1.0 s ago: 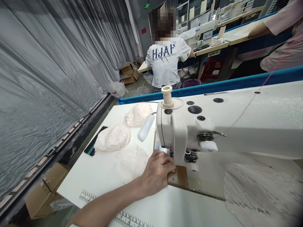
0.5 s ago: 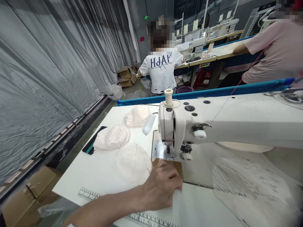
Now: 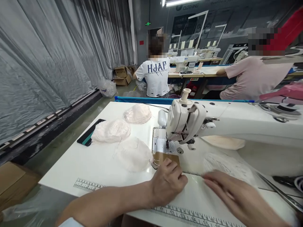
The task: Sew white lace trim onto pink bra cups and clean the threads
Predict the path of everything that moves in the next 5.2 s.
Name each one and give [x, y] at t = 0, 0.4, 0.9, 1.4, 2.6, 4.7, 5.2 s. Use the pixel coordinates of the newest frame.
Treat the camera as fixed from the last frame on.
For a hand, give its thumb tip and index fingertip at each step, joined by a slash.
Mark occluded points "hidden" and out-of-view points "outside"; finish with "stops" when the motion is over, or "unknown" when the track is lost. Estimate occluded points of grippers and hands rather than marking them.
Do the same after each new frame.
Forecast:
sheer white lace cup piece: [134, 154] [134, 154] [134, 154] [134, 154] [134, 154] [140, 187] [142, 199]
left hand: [177, 176]/[178, 180] [182, 178]/[181, 183] [173, 157]/[173, 158] [159, 148]/[161, 152] [153, 125]/[156, 125] [150, 169]/[146, 164] [155, 180]/[155, 168]

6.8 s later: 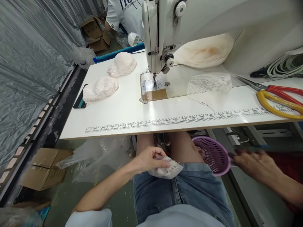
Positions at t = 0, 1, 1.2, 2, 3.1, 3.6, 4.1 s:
sheer white lace cup piece: [168, 169] [168, 165] [168, 165] [169, 166] [171, 166] [169, 169] [164, 163]
left hand: [174, 166]/[166, 163] [178, 158]/[171, 157] [179, 158]/[172, 157] [177, 161]/[171, 158] [177, 162]/[171, 162] [175, 163]/[170, 164] [159, 169]/[159, 166]
right hand: [227, 147]/[230, 160] [183, 162]/[179, 164] [182, 162]/[180, 164] [182, 163]/[177, 164] [176, 158]/[183, 162] [171, 163]/[176, 167] [167, 158]/[175, 162]

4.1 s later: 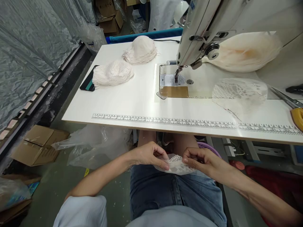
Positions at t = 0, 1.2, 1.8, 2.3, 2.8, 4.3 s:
sheer white lace cup piece: [176, 165] [168, 106] [172, 103] [165, 95] [170, 94] [152, 86]
left hand: [172, 172]/[170, 167] [180, 89]/[177, 86] [180, 89]/[178, 86] [167, 67]/[171, 72] [173, 78]/[179, 79] [180, 82]/[179, 84]
right hand: [181, 161]/[188, 166] [188, 87]/[192, 92] [201, 83]/[187, 89] [192, 83]/[183, 87] [194, 82]/[181, 86] [192, 82]/[183, 83]

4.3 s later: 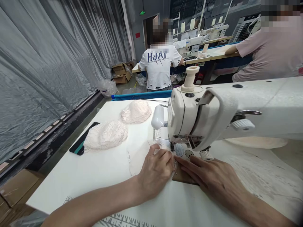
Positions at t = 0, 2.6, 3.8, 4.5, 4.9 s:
sheer white lace cup piece: [142, 161] outside outside outside outside
sheer white lace cup piece: [267, 182] hidden outside hidden hidden
left hand: [174, 160]/[174, 162] outside outside outside outside

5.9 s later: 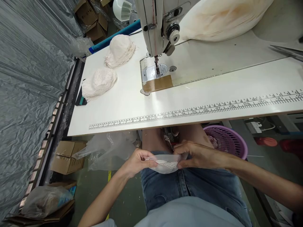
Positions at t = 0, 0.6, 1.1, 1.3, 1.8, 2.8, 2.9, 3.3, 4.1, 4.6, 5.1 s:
sheer white lace cup piece: [165, 164] [167, 162] [172, 164] [171, 163] [170, 161] [169, 163] [171, 162] [169, 163] [174, 158] [175, 157] [174, 162]
left hand: [160, 164]/[159, 163] [160, 167]/[158, 166] [170, 169]/[168, 167] [162, 167]/[161, 165] [159, 166]/[157, 165] [167, 168]/[168, 164] [165, 167]/[166, 162] [167, 166]/[168, 162] [173, 161]/[171, 158] [173, 158]/[173, 157] [175, 160]/[176, 161]
right hand: [177, 168]/[179, 168] [182, 166]/[181, 166] [184, 166]/[184, 166] [191, 167]/[186, 162] [187, 162]/[183, 160] [175, 166]/[180, 170] [177, 165]/[182, 170] [174, 165]/[179, 166] [176, 159]/[182, 162] [177, 160]/[183, 164] [176, 164]/[183, 167]

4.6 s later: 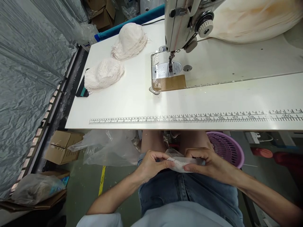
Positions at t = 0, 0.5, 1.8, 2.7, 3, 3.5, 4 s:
sheer white lace cup piece: [180, 163] [179, 169] [185, 166] [197, 170] [194, 165] [182, 174] [180, 175]
left hand: [178, 164]/[177, 163] [181, 167]/[180, 168] [187, 166]/[186, 167] [204, 164]/[196, 162] [197, 165]/[191, 160] [187, 175]/[184, 169] [183, 178]/[181, 174]
right hand: [183, 167]/[188, 171] [182, 172]/[187, 174] [188, 166]/[195, 172] [261, 166]/[256, 171] outside unknown

